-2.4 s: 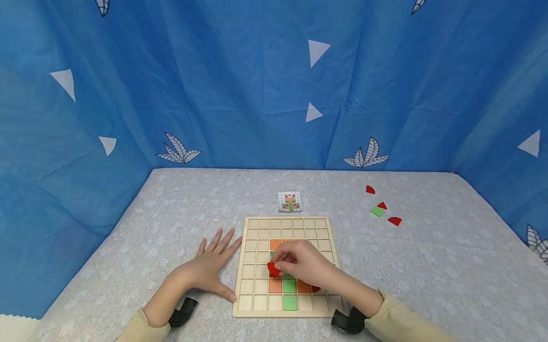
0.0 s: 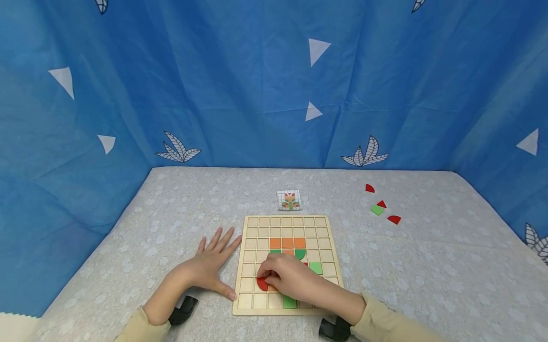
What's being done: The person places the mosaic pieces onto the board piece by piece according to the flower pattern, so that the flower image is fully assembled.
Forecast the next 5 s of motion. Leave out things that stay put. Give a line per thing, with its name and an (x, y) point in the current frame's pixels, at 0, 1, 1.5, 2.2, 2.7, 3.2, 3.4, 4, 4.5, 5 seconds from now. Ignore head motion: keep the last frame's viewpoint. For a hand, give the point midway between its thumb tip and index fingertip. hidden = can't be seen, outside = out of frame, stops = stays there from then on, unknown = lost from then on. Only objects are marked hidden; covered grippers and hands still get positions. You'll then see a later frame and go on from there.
light green square tile: (378, 210) (378, 210) (378, 210) (378, 210) (376, 209) (377, 208) (376, 209) (367, 208) (333, 212) (310, 223)
right hand: (260, 284) (281, 255) (342, 214) (384, 207) (380, 211) (381, 211) (381, 210) (372, 206) (337, 212) (315, 223)

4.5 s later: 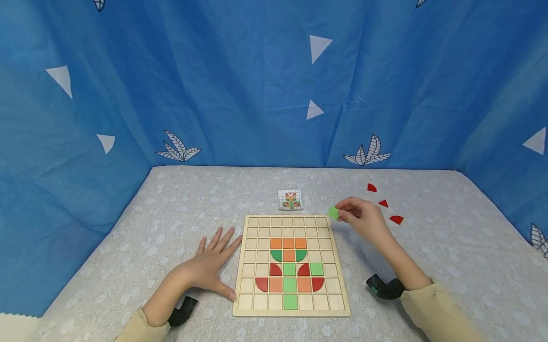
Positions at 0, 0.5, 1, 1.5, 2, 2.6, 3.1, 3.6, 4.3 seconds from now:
light green square tile: (334, 213) (311, 224) (287, 240) (268, 257) (261, 267) stops
right hand: (339, 213) (316, 224) (291, 240) (270, 257) (262, 266) (261, 270) (261, 269) (262, 268) (260, 265)

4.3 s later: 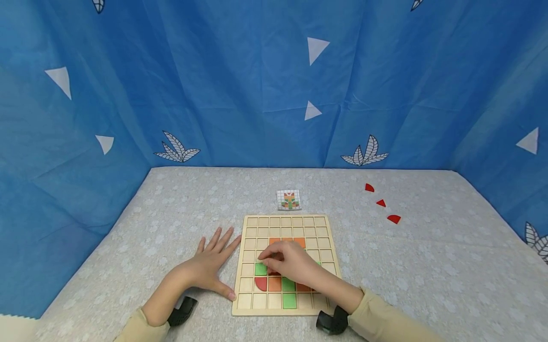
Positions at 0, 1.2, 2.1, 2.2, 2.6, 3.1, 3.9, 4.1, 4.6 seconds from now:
red quarter-circle tile: (394, 219) (394, 219) (396, 219) (396, 219) (395, 221) (390, 217) (343, 205) (327, 206) (296, 216)
right hand: (260, 264) (401, 212) (399, 223) (399, 223) (400, 225) (392, 218) (344, 205) (327, 205) (297, 214)

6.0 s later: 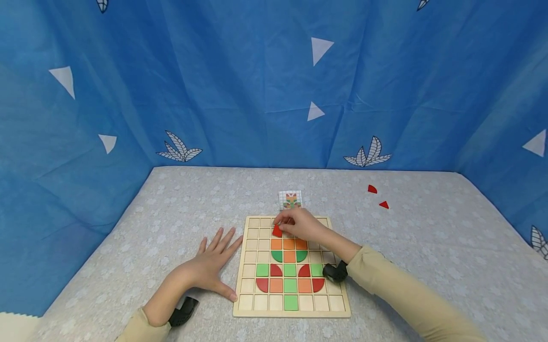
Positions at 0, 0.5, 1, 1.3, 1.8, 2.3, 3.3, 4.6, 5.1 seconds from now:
red quarter-circle tile: (372, 189) (372, 189) (372, 189) (372, 189) (372, 189) (372, 189) (370, 187) (325, 206) (310, 217)
right hand: (276, 228) (274, 231) (275, 230) (284, 219) (349, 189) (380, 187) (376, 189) (326, 203) (312, 214)

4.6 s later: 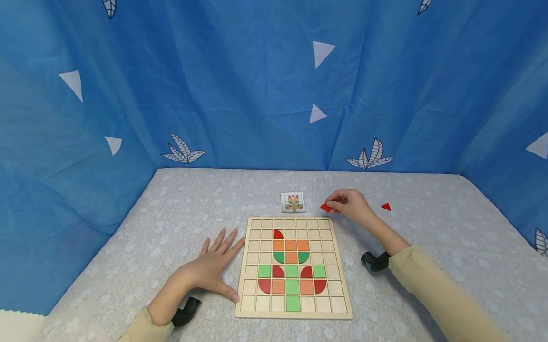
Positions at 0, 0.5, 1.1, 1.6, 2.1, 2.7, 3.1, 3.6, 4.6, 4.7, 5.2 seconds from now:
red quarter-circle tile: (327, 207) (311, 218) (305, 229) (304, 230) (303, 234) stops
right hand: (328, 205) (314, 215) (307, 227) (304, 228) (302, 231) (302, 233) (302, 232) (303, 232) (364, 196) (372, 195) (398, 200)

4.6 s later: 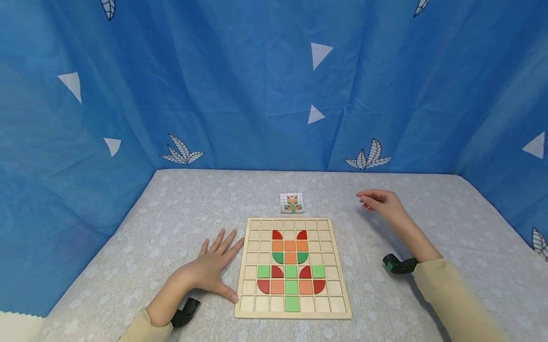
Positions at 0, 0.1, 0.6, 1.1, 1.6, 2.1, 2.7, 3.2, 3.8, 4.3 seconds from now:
red triangle tile: (385, 207) (385, 207) (385, 207) (385, 207) (385, 206) (387, 206) (387, 205) (387, 201) (359, 200) (313, 219)
right hand: (362, 196) (370, 195) (396, 200) (392, 204) (388, 206) (389, 208) (389, 207) (389, 204) (358, 203) (313, 223)

